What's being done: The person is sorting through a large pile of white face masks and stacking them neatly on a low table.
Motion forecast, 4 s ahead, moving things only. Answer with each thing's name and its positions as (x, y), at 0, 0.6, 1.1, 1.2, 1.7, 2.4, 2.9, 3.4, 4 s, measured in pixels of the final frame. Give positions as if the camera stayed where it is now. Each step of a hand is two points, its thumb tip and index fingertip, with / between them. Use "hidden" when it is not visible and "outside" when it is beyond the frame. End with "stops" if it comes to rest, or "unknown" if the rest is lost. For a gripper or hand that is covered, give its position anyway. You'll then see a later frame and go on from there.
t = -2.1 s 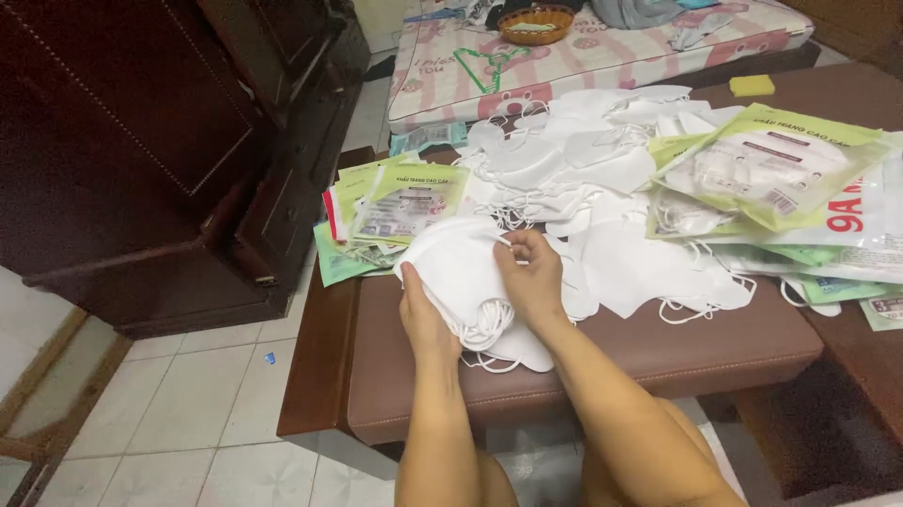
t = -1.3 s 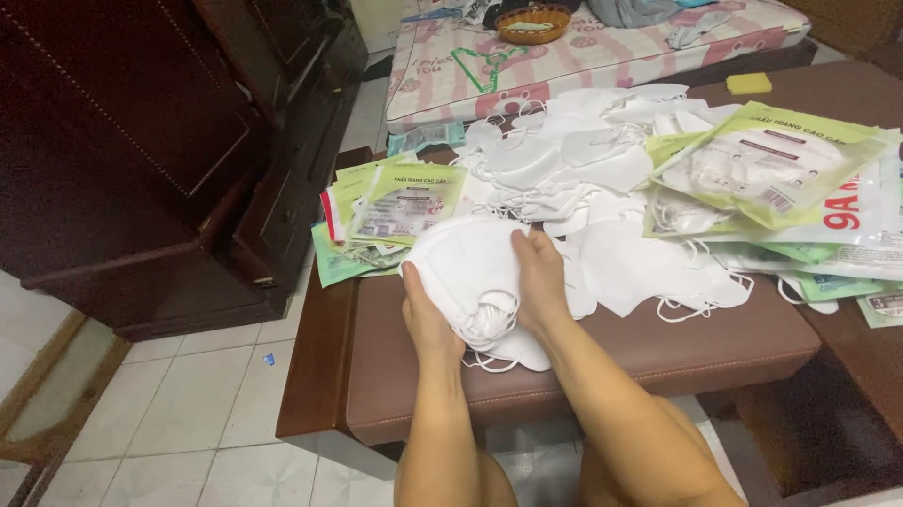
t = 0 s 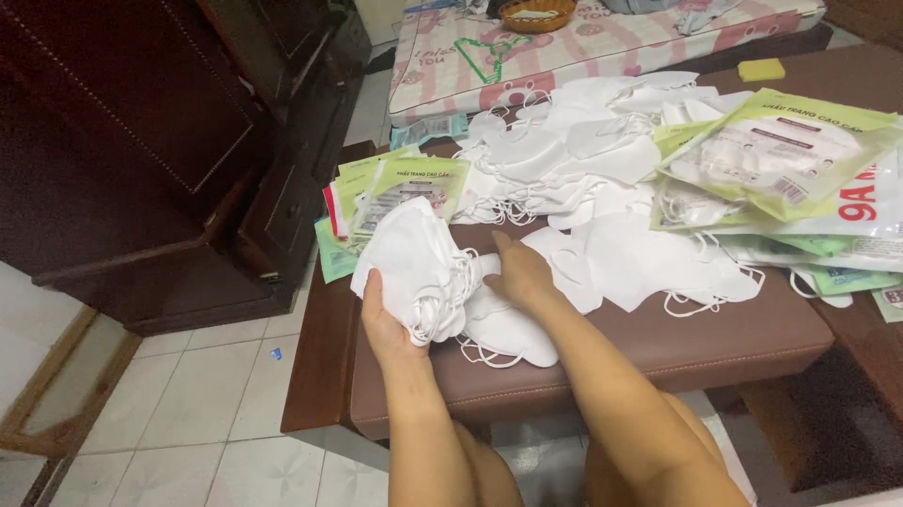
stack of white face masks: (413, 268) (406, 270) (437, 278) (446, 281) (456, 283) (473, 280) (502, 283) (400, 268) (476, 265)
single white face mask: (497, 273) (496, 226) (470, 245) (466, 249) (468, 252) (473, 261) hidden hidden hidden
left hand: (376, 263)/(384, 255) (372, 264)/(370, 264) (420, 257)/(413, 259) (426, 254)/(423, 255) (438, 266)/(430, 263) (451, 260)/(443, 259) (494, 265)/(470, 256) (374, 271)/(389, 264) (425, 257)/(423, 245)
right hand: (493, 278)/(499, 236) (526, 230)/(529, 224) (512, 227)/(510, 227) (509, 227)/(506, 232) (514, 229)/(513, 239) (507, 231)/(513, 233) (557, 208)/(561, 200) (547, 232)/(540, 217) (503, 279)/(503, 262)

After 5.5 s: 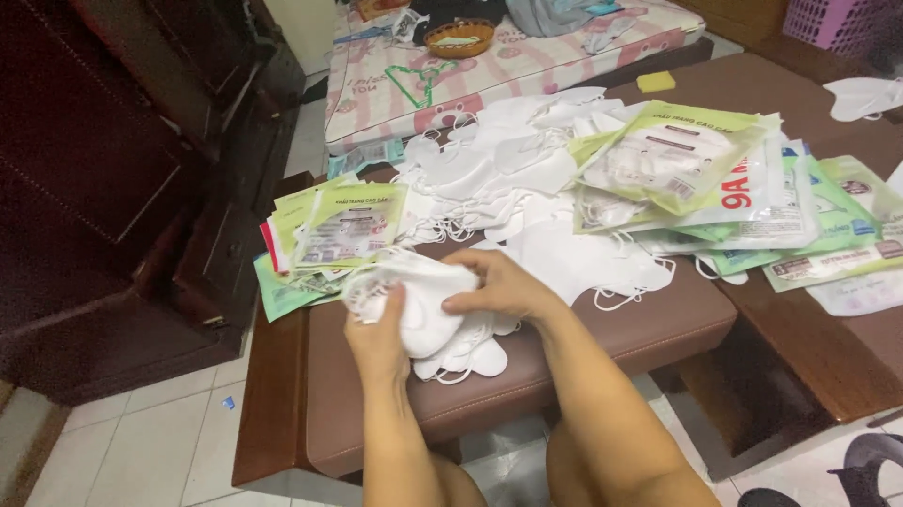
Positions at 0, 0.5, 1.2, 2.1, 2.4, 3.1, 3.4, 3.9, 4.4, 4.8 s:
left hand: (405, 287)/(378, 283) (429, 296)/(392, 271) (389, 279)/(406, 279) stops
right hand: (447, 310)/(438, 273) (447, 306)/(439, 282) (447, 280)/(434, 251) (436, 284)/(429, 270) (436, 287)/(428, 243) (434, 288)/(425, 266) (433, 291)/(424, 266) (429, 292)/(419, 250) (431, 299)/(423, 269) (436, 288)/(425, 268)

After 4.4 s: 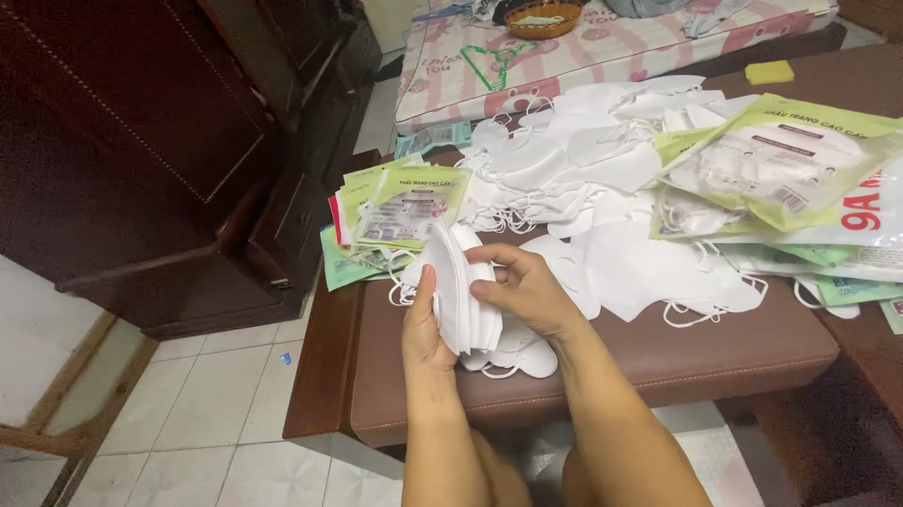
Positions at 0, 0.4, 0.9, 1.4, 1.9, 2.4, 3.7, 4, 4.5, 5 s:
stack of white face masks: (460, 289) (463, 287) (462, 288) (467, 287) (469, 285) (468, 285) (482, 265) (483, 260) (549, 227) (559, 218)
left hand: (433, 264)/(453, 263) (438, 265)/(456, 267) (437, 261)/(453, 262) (438, 266)/(450, 267) (437, 269)/(450, 267) (440, 267)/(451, 265) (496, 276)/(447, 228) (492, 280)/(441, 234) (408, 256)/(406, 254) (432, 247)/(427, 236)
right hand: (478, 293)/(472, 261) (484, 282)/(475, 260) (476, 290)/(469, 245) (481, 279)/(472, 260) (482, 274)/(475, 241) (481, 275)/(474, 239) (496, 287)/(495, 259) (495, 286)/(493, 259) (542, 229)/(562, 219) (543, 223)/(566, 214)

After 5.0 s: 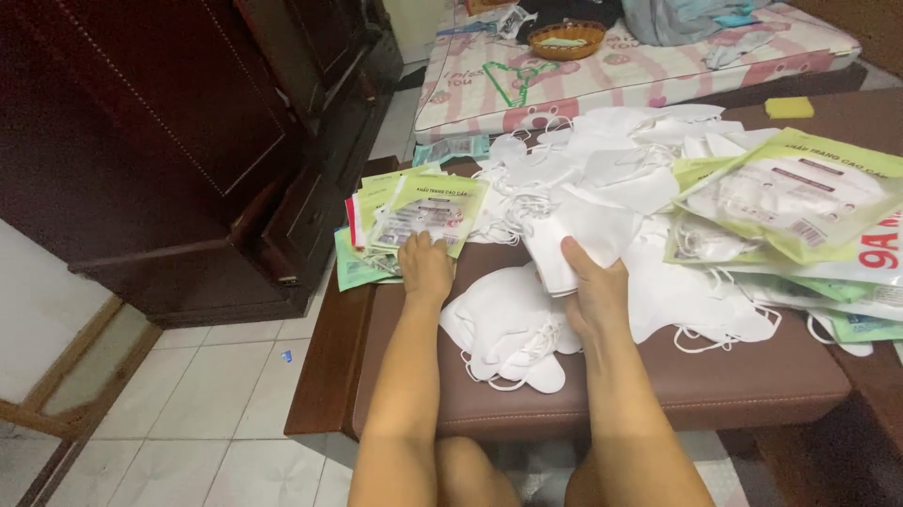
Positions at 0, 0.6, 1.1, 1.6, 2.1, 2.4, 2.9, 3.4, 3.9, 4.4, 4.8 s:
stack of white face masks: (576, 237) (572, 240) (564, 239) (521, 250) (428, 271) (499, 259) (532, 257) stops
light green plastic mask pouch: (429, 213) (419, 273) (402, 360) (390, 372) (321, 417) (367, 380) (386, 365) stops
left hand: (446, 256)/(442, 245) (338, 265)/(343, 263) (444, 343)/(420, 321) (448, 359)/(430, 332) (367, 391)/(361, 376) (435, 369)/(416, 346) (449, 362)/(435, 334) (442, 349)/(445, 350) (455, 348)/(441, 337) (448, 354)/(441, 341) (457, 354)/(445, 343)
right hand: (560, 240)/(583, 232) (557, 244)/(580, 234) (553, 245)/(575, 233) (518, 257)/(530, 250) (436, 281)/(442, 270) (494, 258)/(513, 257) (520, 258)/(541, 245) stops

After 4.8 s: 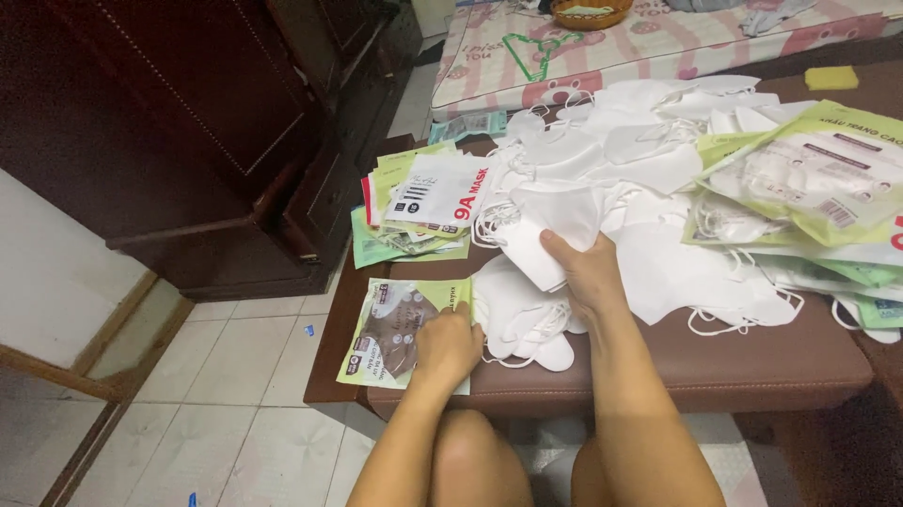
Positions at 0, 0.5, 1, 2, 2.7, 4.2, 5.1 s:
stack of white face masks: (546, 232) (547, 231) (539, 239) (462, 364) (456, 371) (449, 370) (467, 296)
light green plastic mask pouch: (406, 334) (407, 314) (411, 315) (384, 325) (400, 336) (422, 333) (428, 255)
left hand: (474, 328)/(463, 318) (432, 314)/(439, 310) (436, 318)/(441, 317) (417, 330)/(419, 323) (410, 334)/(414, 331) (436, 341)/(427, 334) (427, 322)/(414, 302)
right hand: (538, 236)/(560, 221) (537, 237)/(558, 220) (531, 249)/(545, 231) (480, 357)/(435, 325) (476, 364)/(436, 345) (469, 361)/(444, 350) (484, 306)/(479, 280)

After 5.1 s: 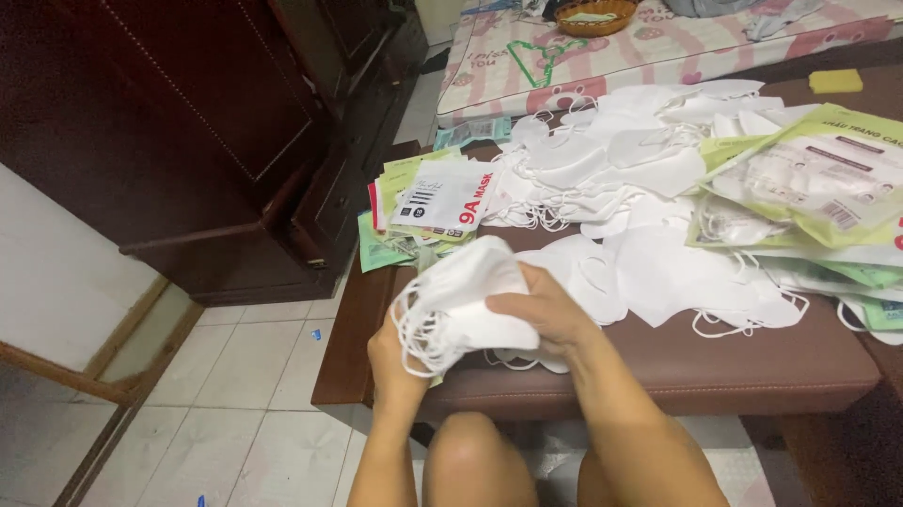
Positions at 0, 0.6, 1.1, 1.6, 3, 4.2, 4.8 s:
stack of white face masks: (468, 300) (462, 305) (430, 324) (465, 392) (502, 327) (543, 354) (529, 305)
light green plastic mask pouch: (429, 259) (419, 304) (439, 324) (475, 380) (501, 312) (543, 336) (529, 287)
left hand: (428, 326)/(416, 306) (450, 316)/(443, 293) (509, 351)/(496, 320) (462, 338)/(459, 329) (456, 280)/(440, 271) (493, 295)/(487, 282) (429, 282)/(427, 280)
right hand: (485, 309)/(480, 284) (460, 315)/(466, 304) (483, 331)/(470, 318) (491, 351)/(493, 345) (547, 249)/(550, 251) (550, 230)/(513, 253) (548, 261)/(554, 254)

